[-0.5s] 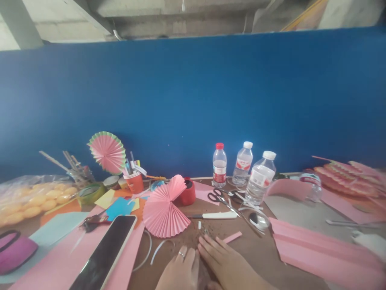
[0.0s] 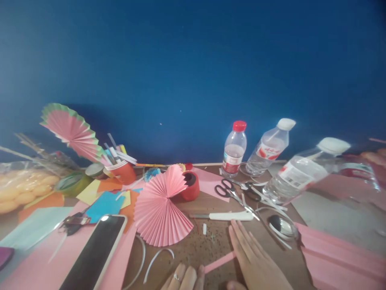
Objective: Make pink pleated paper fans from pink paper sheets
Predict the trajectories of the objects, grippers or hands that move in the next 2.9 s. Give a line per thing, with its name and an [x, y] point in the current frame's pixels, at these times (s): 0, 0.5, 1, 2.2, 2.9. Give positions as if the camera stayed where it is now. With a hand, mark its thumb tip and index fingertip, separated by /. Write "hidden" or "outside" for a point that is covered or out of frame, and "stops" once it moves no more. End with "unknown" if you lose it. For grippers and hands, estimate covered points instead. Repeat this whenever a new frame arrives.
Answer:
folded pink paper strip: [217, 263] [212, 273] [207, 267] [205, 259] [212, 262]
right hand: [228, 274]/[230, 232] [231, 270]/[221, 267] [234, 259]/[226, 265] [221, 255]/[221, 253] [231, 258]/[227, 263]

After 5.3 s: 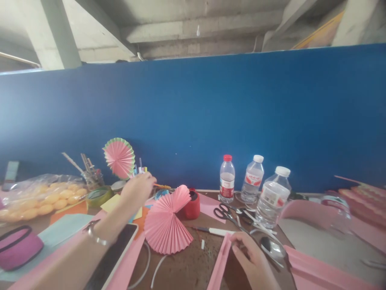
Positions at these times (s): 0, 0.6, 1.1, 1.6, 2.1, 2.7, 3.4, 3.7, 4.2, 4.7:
folded pink paper strip: [220, 263] [221, 258] [221, 264] [219, 272] [218, 279] [221, 276] stops
thin white tape roll: [140, 265] [140, 265] [140, 265] [144, 259] [147, 223] [199, 221] [194, 250] [211, 234] [212, 226] [214, 249]
left hand: [152, 186]/[156, 188] [150, 172]/[153, 176] [183, 207]/[178, 198] [140, 275]/[141, 277] [151, 221]/[154, 227] unknown
right hand: [236, 245]/[230, 242] [233, 242]/[228, 241] [234, 243]/[230, 246] [233, 246]/[229, 249] [230, 247]/[226, 249] [206, 235]/[205, 229] [205, 246]/[209, 248] [218, 217]/[228, 225] [223, 215]/[224, 220] [252, 197]/[261, 209]

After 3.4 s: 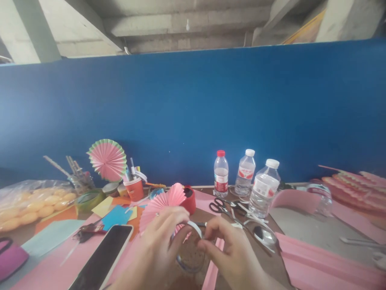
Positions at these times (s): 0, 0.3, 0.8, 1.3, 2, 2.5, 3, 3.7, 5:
folded pink paper strip: [212, 269] [212, 269] [212, 269] [212, 269] [212, 269] [212, 269] [212, 269] [212, 269] [216, 212]
thin white tape roll: [189, 246] [205, 229] [206, 220] [208, 243] [190, 243] [194, 237] [198, 231] [193, 238] [199, 245]
white tape strip: hidden hidden hidden [221, 219] [241, 202] [199, 230] [198, 241] [299, 254] [269, 252]
left hand: [184, 230]/[189, 229] [199, 254]/[207, 237] [201, 243]/[206, 248] [195, 231]/[196, 254] [190, 241]/[193, 255] unknown
right hand: [201, 240]/[204, 242] [212, 211]/[222, 218] [217, 209]/[218, 214] [244, 190]/[252, 200] [297, 166]/[304, 161] [206, 239]/[193, 223] [205, 242]/[206, 256] [274, 205]/[280, 209] [257, 223]/[261, 228]

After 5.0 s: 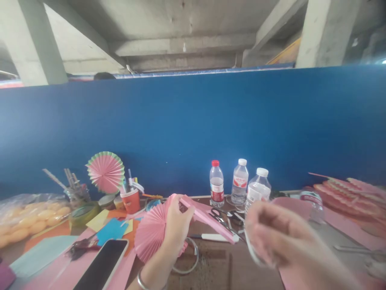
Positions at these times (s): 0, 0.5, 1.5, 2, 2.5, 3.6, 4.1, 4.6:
folded pink paper strip: [206, 217] [212, 218] [231, 217] [232, 216] [233, 216] [231, 215] [219, 201] [219, 200]
white tape strip: [252, 252] [220, 278] [222, 267] [222, 266] [222, 265] [220, 258] [213, 252] [210, 251]
left hand: [192, 209]/[191, 202] [215, 228]/[219, 226] [213, 220]/[215, 213] [213, 221]/[217, 214] [215, 221]/[218, 215] [202, 216]/[206, 216] [197, 214]/[200, 224] [197, 214]/[201, 223]
right hand: [242, 226]/[247, 232] [214, 216]/[217, 224] [214, 215]/[217, 224] [214, 215]/[218, 226] [214, 216]/[220, 226] [208, 219]/[216, 229] [208, 226]/[214, 239] [207, 226]/[216, 241]

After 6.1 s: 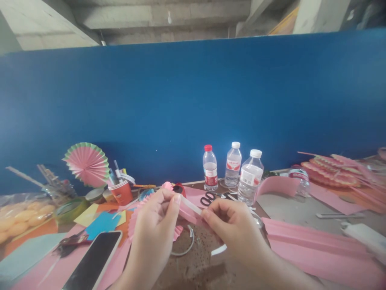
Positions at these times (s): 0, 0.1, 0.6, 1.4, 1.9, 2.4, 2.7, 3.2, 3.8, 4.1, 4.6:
folded pink paper strip: [189, 213] [189, 213] [188, 213] [193, 205] [196, 208] [194, 206] [191, 204] [191, 205] [185, 206] [185, 207] [186, 200]
white tape strip: [196, 209] [196, 209] [197, 210] [197, 202] [196, 202] [193, 201] [192, 201] [191, 201] [188, 203] [187, 205] [186, 196]
left hand: [184, 195]/[182, 206] [184, 196]/[182, 206] [180, 194]/[181, 204] [202, 206]/[197, 201] [195, 203]/[199, 207] [193, 201]/[196, 205] [189, 197]/[189, 195] [188, 198]/[191, 200] [179, 190]/[177, 184] [179, 189]/[178, 188] [199, 202]/[198, 201]
right hand: [205, 212]/[211, 228] [205, 212]/[210, 227] [202, 214]/[209, 225] [205, 207]/[210, 221] [208, 211]/[208, 226] [203, 211]/[206, 220] [203, 210]/[210, 226] [203, 211]/[208, 226] [201, 214]/[205, 229] [202, 215]/[206, 229] [204, 206]/[209, 223]

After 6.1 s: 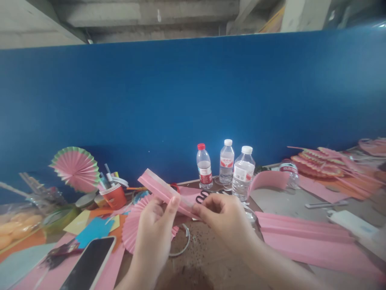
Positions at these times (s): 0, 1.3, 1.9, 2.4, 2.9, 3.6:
folded pink paper strip: [177, 200] [173, 199] [167, 198] [163, 194] [163, 193] [160, 189]
white tape strip: [177, 196] [173, 196] [167, 193] [164, 191] [164, 190] [161, 186]
left hand: [184, 196]/[186, 200] [178, 193]/[180, 192] [189, 199]/[193, 201] [180, 192]/[185, 195] [181, 192]/[185, 199] [190, 200]/[192, 203]

